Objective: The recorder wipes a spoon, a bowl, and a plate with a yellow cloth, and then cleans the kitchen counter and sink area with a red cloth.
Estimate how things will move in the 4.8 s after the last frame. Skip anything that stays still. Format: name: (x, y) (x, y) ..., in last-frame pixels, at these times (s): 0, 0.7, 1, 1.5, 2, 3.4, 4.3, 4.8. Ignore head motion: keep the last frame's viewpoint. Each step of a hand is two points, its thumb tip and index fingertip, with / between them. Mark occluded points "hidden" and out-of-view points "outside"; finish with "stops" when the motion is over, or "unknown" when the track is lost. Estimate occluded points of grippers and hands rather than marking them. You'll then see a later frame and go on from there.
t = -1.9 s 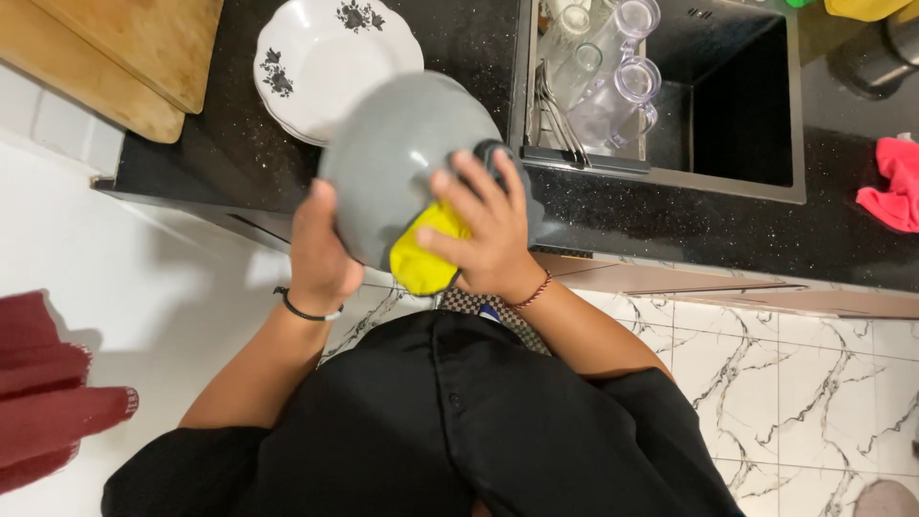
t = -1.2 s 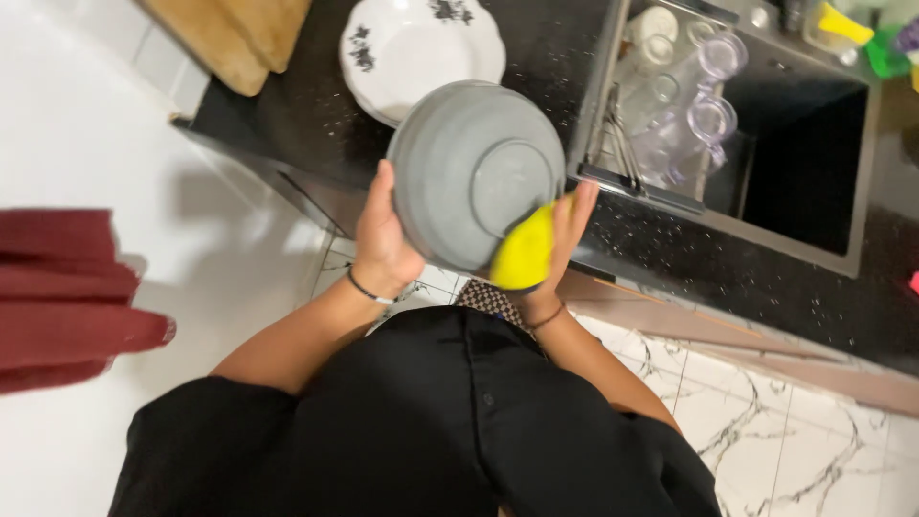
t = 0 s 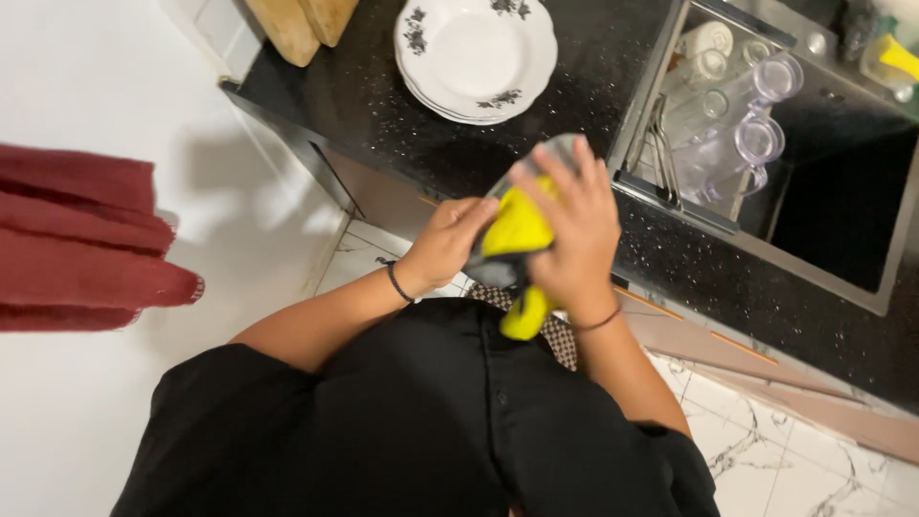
gray bowl: (520, 204) (526, 190) (569, 219) (474, 180) (355, 162) (379, 159) (364, 139) (398, 129)
yellow cloth with dark trim: (520, 241) (548, 257) (614, 250) (645, 213) stops
stack of white floral plates: (475, 49) (475, 49) (475, 49) (475, 49) (475, 49) (503, 58) (513, 50) (513, 50)
left hand: (486, 204)/(507, 214) (471, 187)/(498, 178) (552, 215)/(574, 213) (501, 237)/(486, 215) (432, 216)/(408, 216) (408, 222)/(398, 217) (436, 199)/(414, 176) (550, 128)/(562, 90)
right hand: (537, 225)/(518, 173) (534, 262)/(549, 227) (630, 231)/(617, 186) (683, 181)/(675, 137) (589, 130)/(597, 106) (543, 96)/(532, 99) (592, 139)/(594, 114) (619, 250)/(616, 233)

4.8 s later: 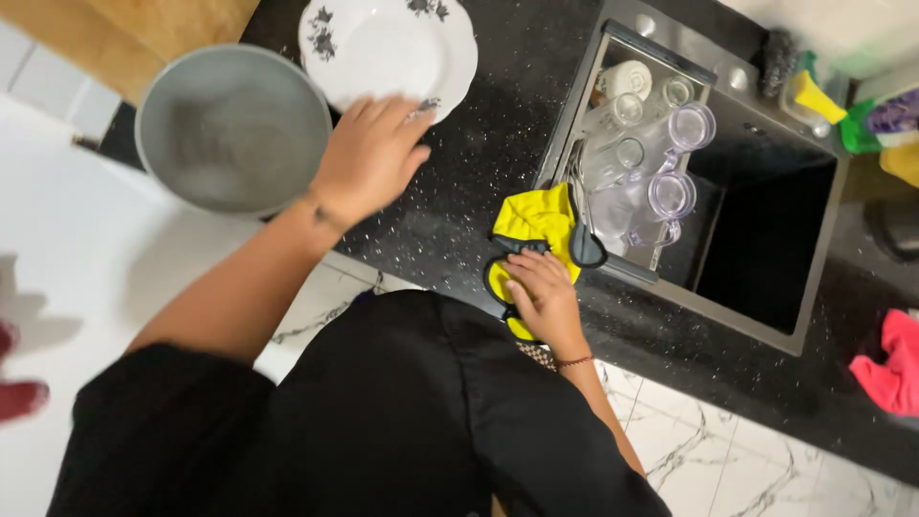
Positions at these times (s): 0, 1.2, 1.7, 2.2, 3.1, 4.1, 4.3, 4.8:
yellow cloth with dark trim: (540, 247) (555, 276) (523, 249) (485, 249) (466, 234) (452, 208) (448, 211) (448, 217)
red cloth: (889, 365) (889, 365) (914, 354) outside (565, 49) outside outside outside
left hand: (421, 159)/(427, 120) (545, 320)/(561, 276) (504, 273)/(505, 253) (467, 275)/(464, 259) (440, 263)/(438, 238) (433, 252)/(439, 228) (424, 252)/(433, 229) (420, 248)/(431, 232)
right hand: (510, 283)/(508, 266) (612, 317)/(608, 309) (891, 356)/outside outside (520, 20)/outside outside outside outside

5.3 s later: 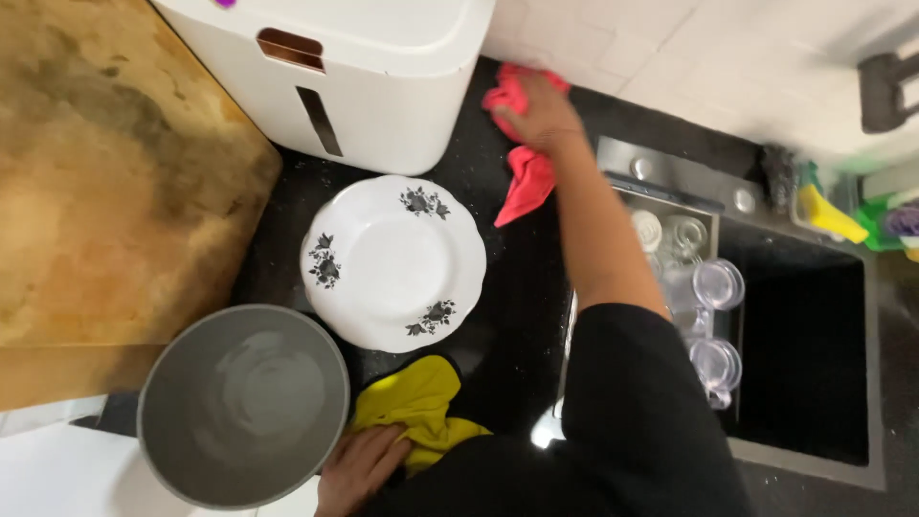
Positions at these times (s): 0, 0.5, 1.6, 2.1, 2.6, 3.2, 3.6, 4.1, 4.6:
yellow cloth with dark trim: (416, 414) (418, 412) (426, 426) (432, 417) (445, 411) (449, 409) (443, 406) (438, 414) (454, 431)
red cloth: (526, 132) (633, 131) (557, 168) (627, 147) (544, 136) (565, 94) (583, 106) (559, 105) (549, 224)
left hand: (390, 462)/(403, 442) (394, 463)/(405, 443) (395, 479)/(410, 446) (405, 465)/(418, 442) (418, 459)/(430, 433) (422, 451)/(436, 431) (420, 455)/(432, 432) (418, 457)/(427, 438) (439, 472)/(431, 445)
right hand: (501, 112)/(518, 79) (627, 126)/(635, 116) (531, 155)/(548, 142) (622, 134)/(644, 131) (541, 96)/(545, 83) (510, 101)/(528, 63) (551, 99)/(555, 76) (513, 106)/(522, 80) (498, 232)/(498, 206)

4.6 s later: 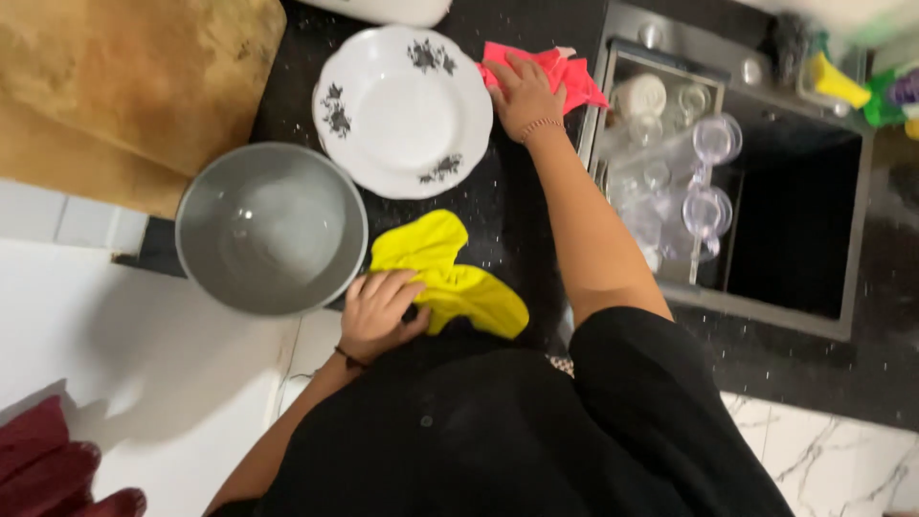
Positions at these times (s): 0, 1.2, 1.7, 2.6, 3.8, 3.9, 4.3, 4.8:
gray bowl: (271, 230) (271, 230) (271, 230) (271, 230) (419, 206) (503, 154) (600, 63) (571, 29)
yellow cloth with dark trim: (442, 277) (439, 308) (482, 316) (482, 327) (472, 324) (474, 320) (478, 317) (476, 311)
red cloth: (543, 79) (630, 354) (849, 415) (877, 432) stops
left hand: (429, 312)/(421, 287) (425, 314)/(425, 301) (479, 334)/(477, 318) (460, 376)/(462, 345) (445, 359)/(450, 341) (447, 360)/(451, 344) (450, 365)/(452, 346) (446, 354)/(445, 345)
right hand: (491, 92)/(491, 64) (572, 363)/(583, 328) (799, 371)/(835, 372) (454, 381)/(430, 341) (496, 290)/(492, 281) (541, 247)/(543, 237) (590, 129)/(606, 122) (563, 95)/(577, 88)

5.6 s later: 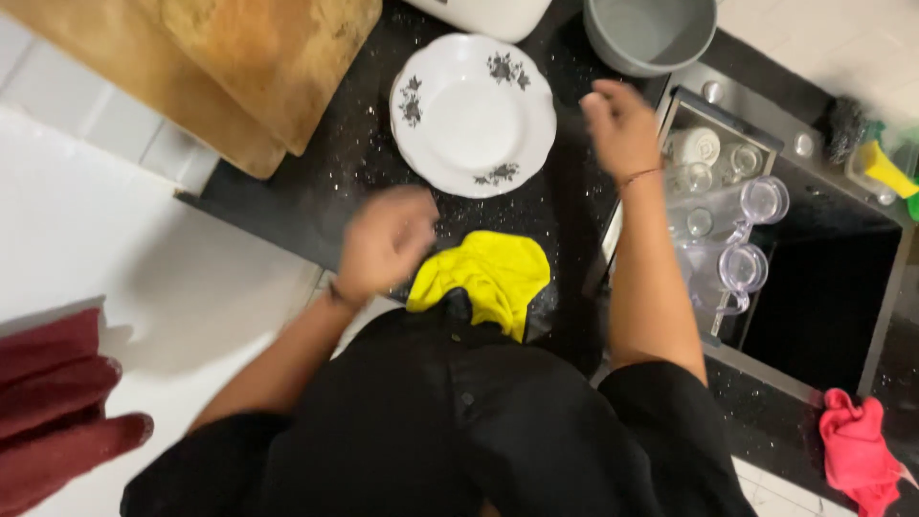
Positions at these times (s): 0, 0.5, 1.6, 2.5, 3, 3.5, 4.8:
yellow cloth with dark trim: (482, 281) (482, 281) (521, 285) (462, 282) (437, 279) (424, 284) (428, 277)
stack of white floral plates: (472, 115) (464, 116) (420, 160) stops
red cloth: (859, 452) (859, 452) outside outside (564, 214) (545, 71) (610, 90)
left hand: (427, 229)/(425, 209) (400, 137)/(378, 82) (513, 329)/(526, 306) (489, 314)/(495, 297) (444, 308)/(449, 294) (437, 299)/(431, 282) (436, 278)/(435, 270)
right hand: (591, 99)/(602, 85) (515, 147)/(520, 136) (891, 387)/(901, 380) outside (531, 236)/(547, 190) (509, 106)/(527, 71) (573, 101)/(612, 73)

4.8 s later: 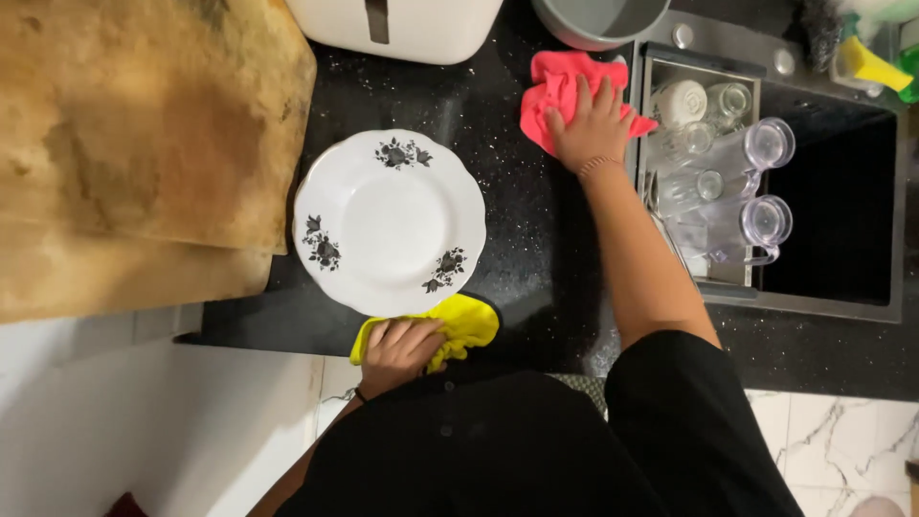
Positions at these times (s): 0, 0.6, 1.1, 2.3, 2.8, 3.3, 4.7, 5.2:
yellow cloth with dark trim: (432, 330) (432, 330) (436, 335) (465, 354) (481, 357) (488, 342) hidden hidden
red cloth: (579, 103) (517, 157) (587, 154) (701, 389) (779, 394) (907, 322) (918, 278) outside
left hand: (442, 341)/(439, 331) (446, 361)/(440, 339) (447, 360)/(443, 342) (469, 377)/(469, 361) (480, 377)/(487, 369) (492, 363)/(491, 349) unknown
right hand: (541, 117)/(576, 79) (494, 187)/(519, 141) (563, 172)/(591, 138) (691, 414)/(713, 380) (770, 408)/(806, 390) (885, 314)/outside (900, 291)/outside outside

